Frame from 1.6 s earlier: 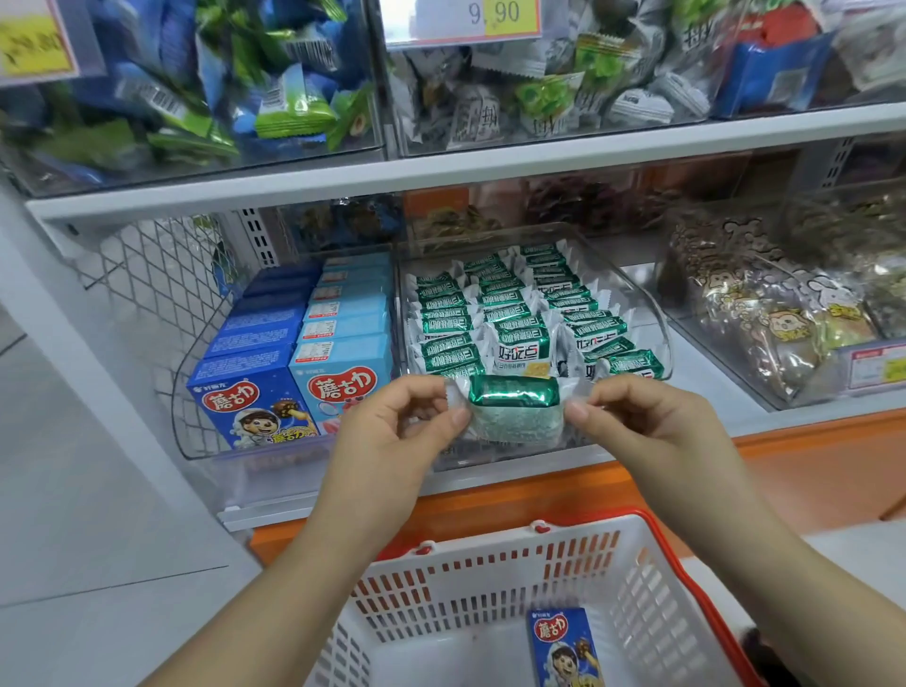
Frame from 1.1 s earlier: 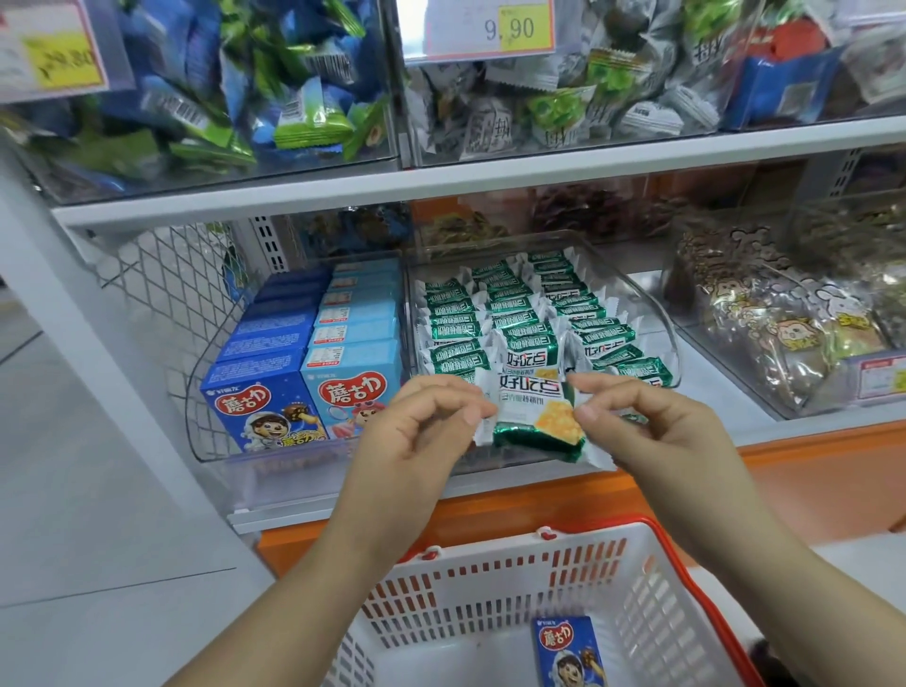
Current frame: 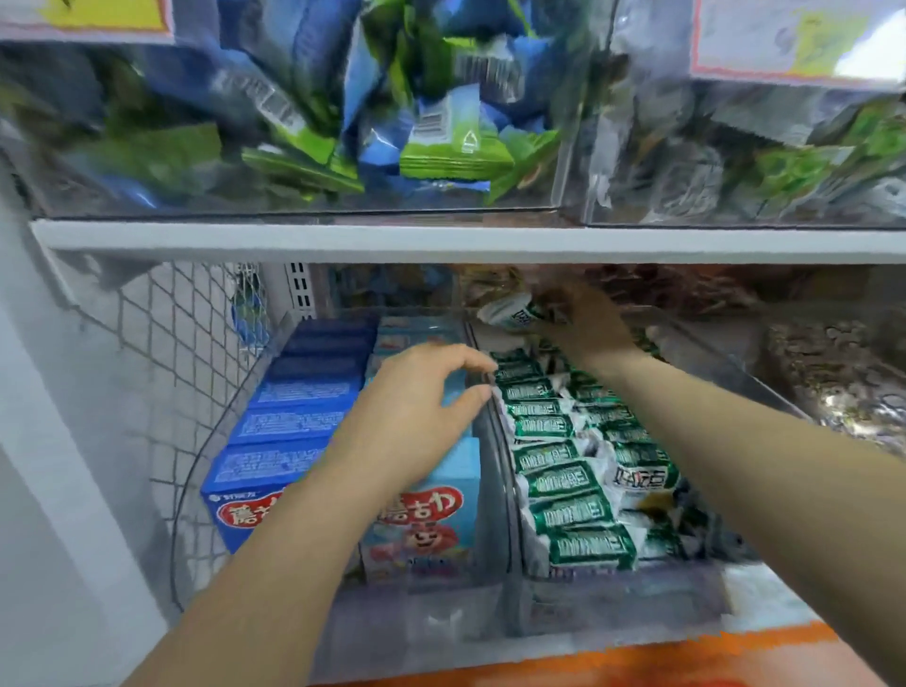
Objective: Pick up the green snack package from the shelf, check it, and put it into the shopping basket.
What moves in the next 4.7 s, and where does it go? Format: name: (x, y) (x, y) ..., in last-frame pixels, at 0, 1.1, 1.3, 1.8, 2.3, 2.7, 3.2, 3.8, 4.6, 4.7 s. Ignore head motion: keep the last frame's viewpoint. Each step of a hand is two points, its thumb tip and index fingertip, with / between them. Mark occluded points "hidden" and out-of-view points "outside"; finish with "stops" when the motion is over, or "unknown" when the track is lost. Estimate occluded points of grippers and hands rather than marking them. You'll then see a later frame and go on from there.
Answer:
green and white snack packet: (515, 310) (501, 339) stops
green and white snack packet: (644, 476) (644, 476) (644, 476) (644, 476) (643, 475) (774, 518) (848, 624) outside outside outside
left hand: (492, 378)/(506, 358) (498, 394)/(509, 373) (499, 394)/(511, 374) (493, 391)/(503, 374) (506, 413)/(511, 395) (678, 524)/(675, 454) (646, 547)/(692, 543) (839, 668)/(785, 631) (711, 583)/(738, 566) (705, 579)/(772, 581)
right hand: (523, 323)/(529, 290) (515, 371)/(498, 360) (501, 369)/(482, 353) (524, 385)/(514, 363) (629, 480)/(608, 422) (726, 524)/(727, 459) (888, 620)/(893, 614) (850, 529)/(827, 550) (876, 519)/(880, 567) (901, 538)/(878, 587)

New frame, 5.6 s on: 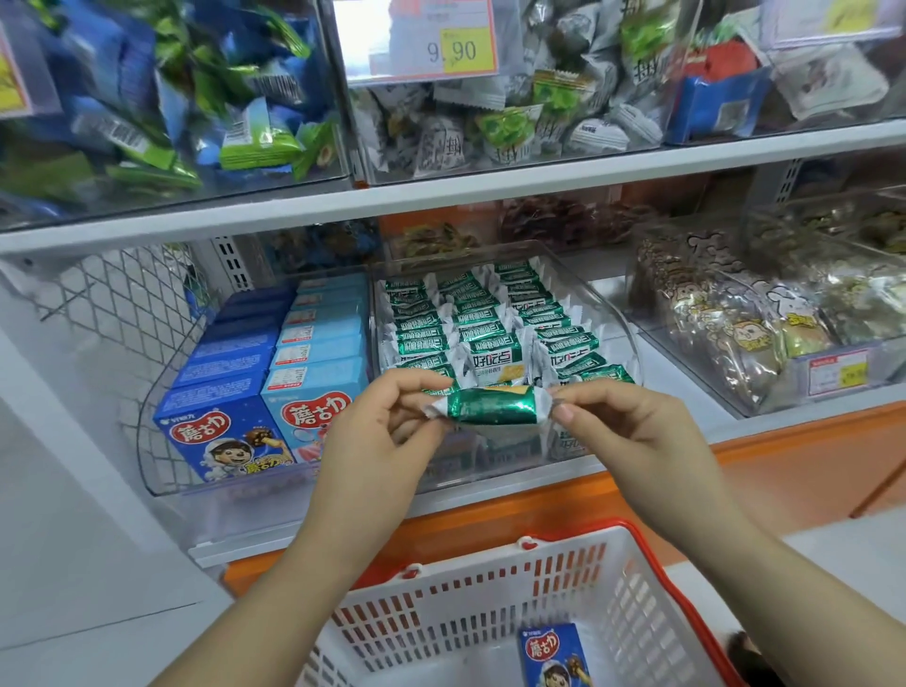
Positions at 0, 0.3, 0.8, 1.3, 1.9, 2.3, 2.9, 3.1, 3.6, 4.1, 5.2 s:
green and white snack packet: (491, 407) (504, 420) (414, 360) (402, 273) (375, 263) (360, 263) stops
green and white snack packet: (494, 357) (494, 357) (494, 357) (494, 357) (494, 357) (494, 357) (490, 314) (442, 337) (357, 353) (383, 361) (325, 356)
left hand: (442, 422)/(457, 384) (462, 397)/(461, 353) (388, 369)/(397, 346) (361, 370)/(376, 342) (359, 361)/(374, 332) (360, 366)/(372, 333) (365, 356)/(380, 328) (406, 353)/(413, 313) (356, 356)/(356, 356) (386, 368)/(401, 367) (354, 353)/(344, 336)
right hand: (549, 409)/(537, 400) (557, 391)/(557, 369) (475, 365)/(472, 331) (437, 271)/(441, 249) (419, 274)/(400, 240) (464, 328)/(461, 314) (491, 328)/(497, 293) (459, 364)/(455, 324) (430, 367)/(422, 330) (448, 295)/(463, 329) (426, 376)/(445, 378)

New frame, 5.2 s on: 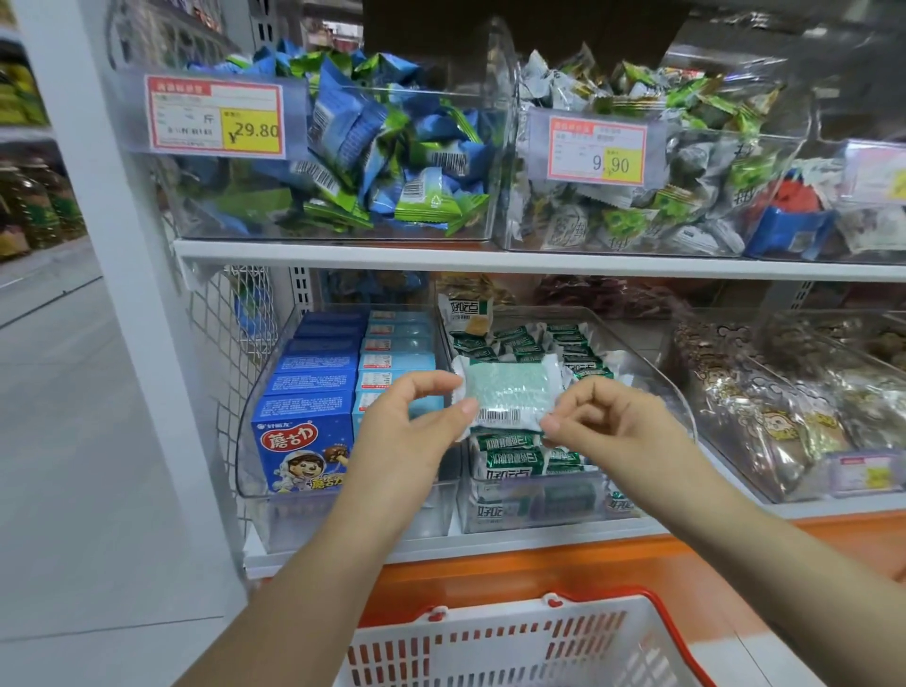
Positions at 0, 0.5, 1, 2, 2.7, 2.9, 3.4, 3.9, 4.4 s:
green and white snack packet: (508, 395) (512, 416) (505, 403) (463, 324) stops
green and white snack packet: hidden hidden hidden hidden (545, 384) (561, 357) (533, 403) (514, 393) (529, 397)
left hand: (472, 391)/(466, 374) (465, 411)/(466, 404) (458, 402)/(486, 402) (455, 411)/(470, 391) (457, 413)/(471, 391) (457, 406)/(475, 386) (495, 400)/(506, 382) (455, 380)/(483, 387) (493, 408)/(485, 381)
right hand: (536, 422)/(552, 426) (552, 413)/(547, 429) (528, 427)/(530, 396) (468, 337)/(466, 306) (542, 394)/(540, 361) (566, 367)/(569, 338) (526, 429)/(520, 386) (556, 389)/(565, 392) (564, 353)/(559, 370)

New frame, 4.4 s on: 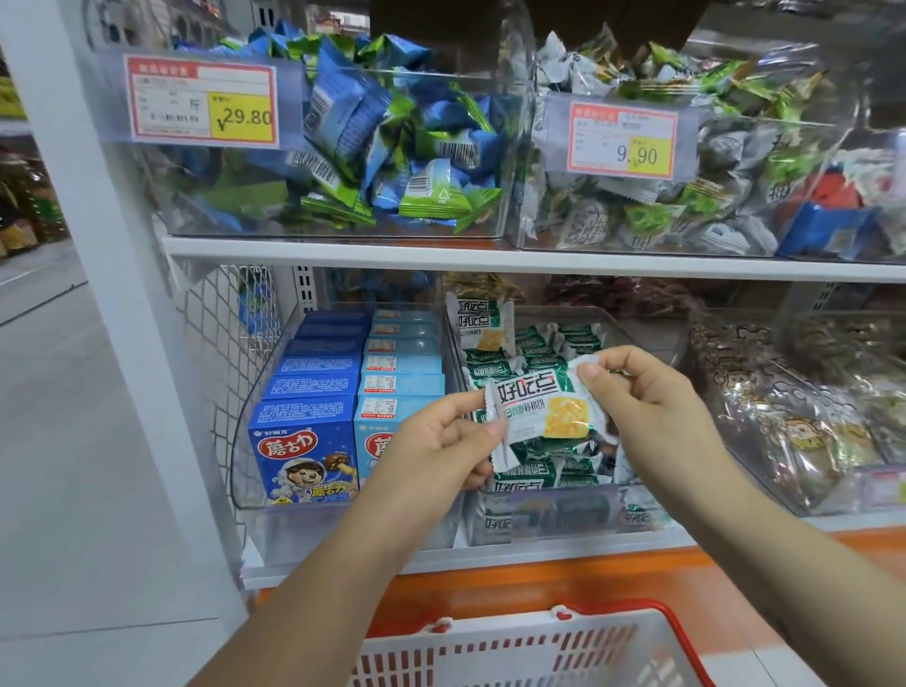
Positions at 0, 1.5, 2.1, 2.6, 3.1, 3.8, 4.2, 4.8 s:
green and white snack packet: (544, 408) (518, 420) (516, 399) (504, 332) (481, 334) stops
green and white snack packet: (542, 388) (542, 388) (542, 388) (542, 388) (542, 388) (569, 349) (558, 412) (532, 387)
left hand: (504, 418)/(495, 389) (479, 417)/(477, 401) (481, 427)/(508, 430) (470, 421)/(491, 399) (469, 420)/(491, 404) (472, 419)/(493, 404) (525, 413)/(527, 386) (478, 381)/(504, 392)
right hand: (581, 360)/(575, 379) (561, 407)/(556, 432) (531, 427)/(533, 392) (511, 342)/(529, 322) (502, 344)/(506, 320) (565, 357)/(573, 329) (535, 440)/(534, 395) (588, 395)/(579, 386)

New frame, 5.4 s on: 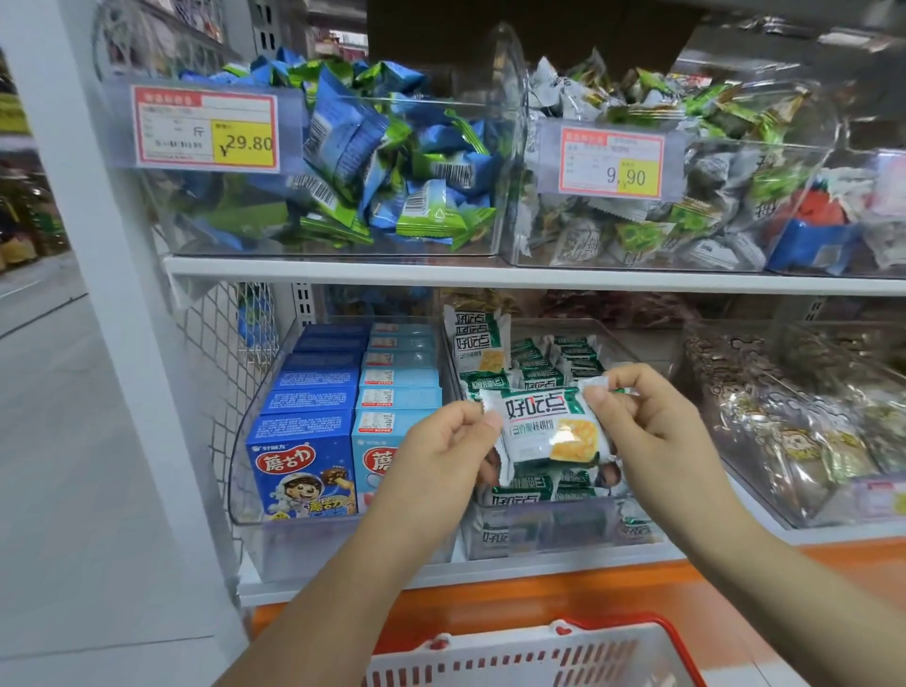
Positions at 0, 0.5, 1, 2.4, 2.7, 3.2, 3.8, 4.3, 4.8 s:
green and white snack packet: (549, 425) (536, 435) (529, 423) (528, 440) (540, 367) (481, 365) (566, 365) stops
green and white snack packet: (542, 387) (542, 387) (542, 387) (542, 387) (542, 387) (542, 387) (542, 387) (548, 391) (616, 345)
left hand: (492, 409)/(506, 428) (487, 437)/(492, 447) (468, 417)/(486, 410) (472, 423)/(476, 413) (445, 413)/(468, 385) (452, 442)/(478, 413) (552, 385)/(565, 366) (566, 390)/(561, 355) (611, 349)/(604, 320)
right hand: (587, 385)/(588, 403) (571, 419)/(605, 443) (582, 381)/(574, 418) (538, 484)/(528, 425) (543, 367)/(560, 346) (496, 353)/(506, 325) (681, 442)/(676, 404) (683, 428)/(681, 390) (693, 413)/(695, 371)

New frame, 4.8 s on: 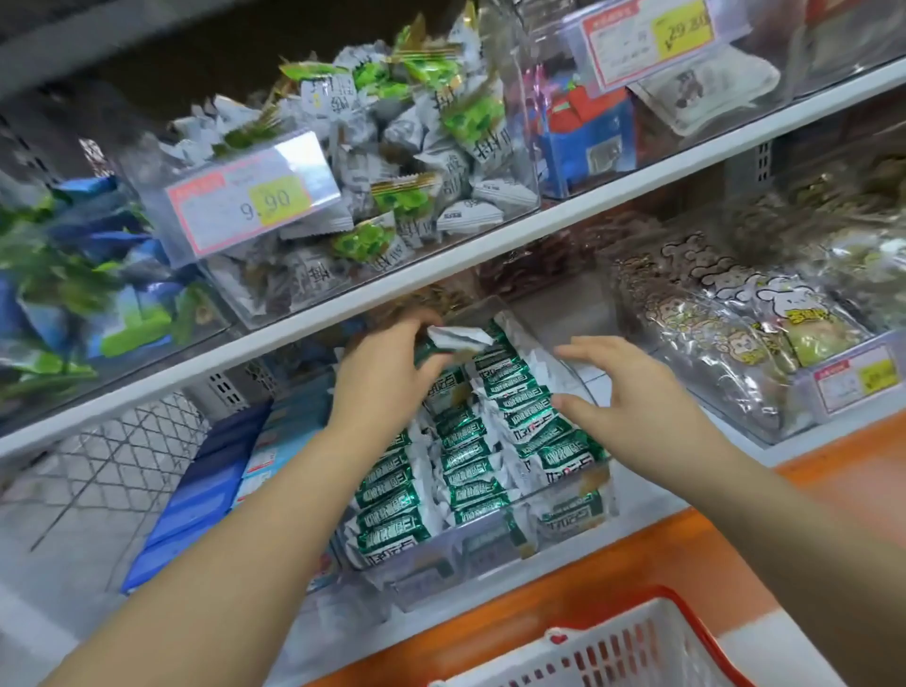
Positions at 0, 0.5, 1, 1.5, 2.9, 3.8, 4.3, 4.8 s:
green and white snack packet: (456, 340) (451, 451) (527, 437) (510, 428) (513, 454) (451, 480) (365, 405) (374, 408)
left hand: (455, 346)/(441, 317) (479, 461)/(488, 408) (462, 456)/(470, 467) (463, 421)/(469, 421) (476, 466)/(462, 415) (492, 505)/(445, 408) (375, 420)/(339, 345) (380, 431)/(374, 365)
right hand: (546, 387)/(545, 335) (504, 434)/(501, 449) (577, 413)/(575, 425) (562, 430)/(560, 445) (548, 456)/(551, 430) (480, 492)/(493, 489) (554, 410)/(558, 411) (560, 417)/(558, 403)

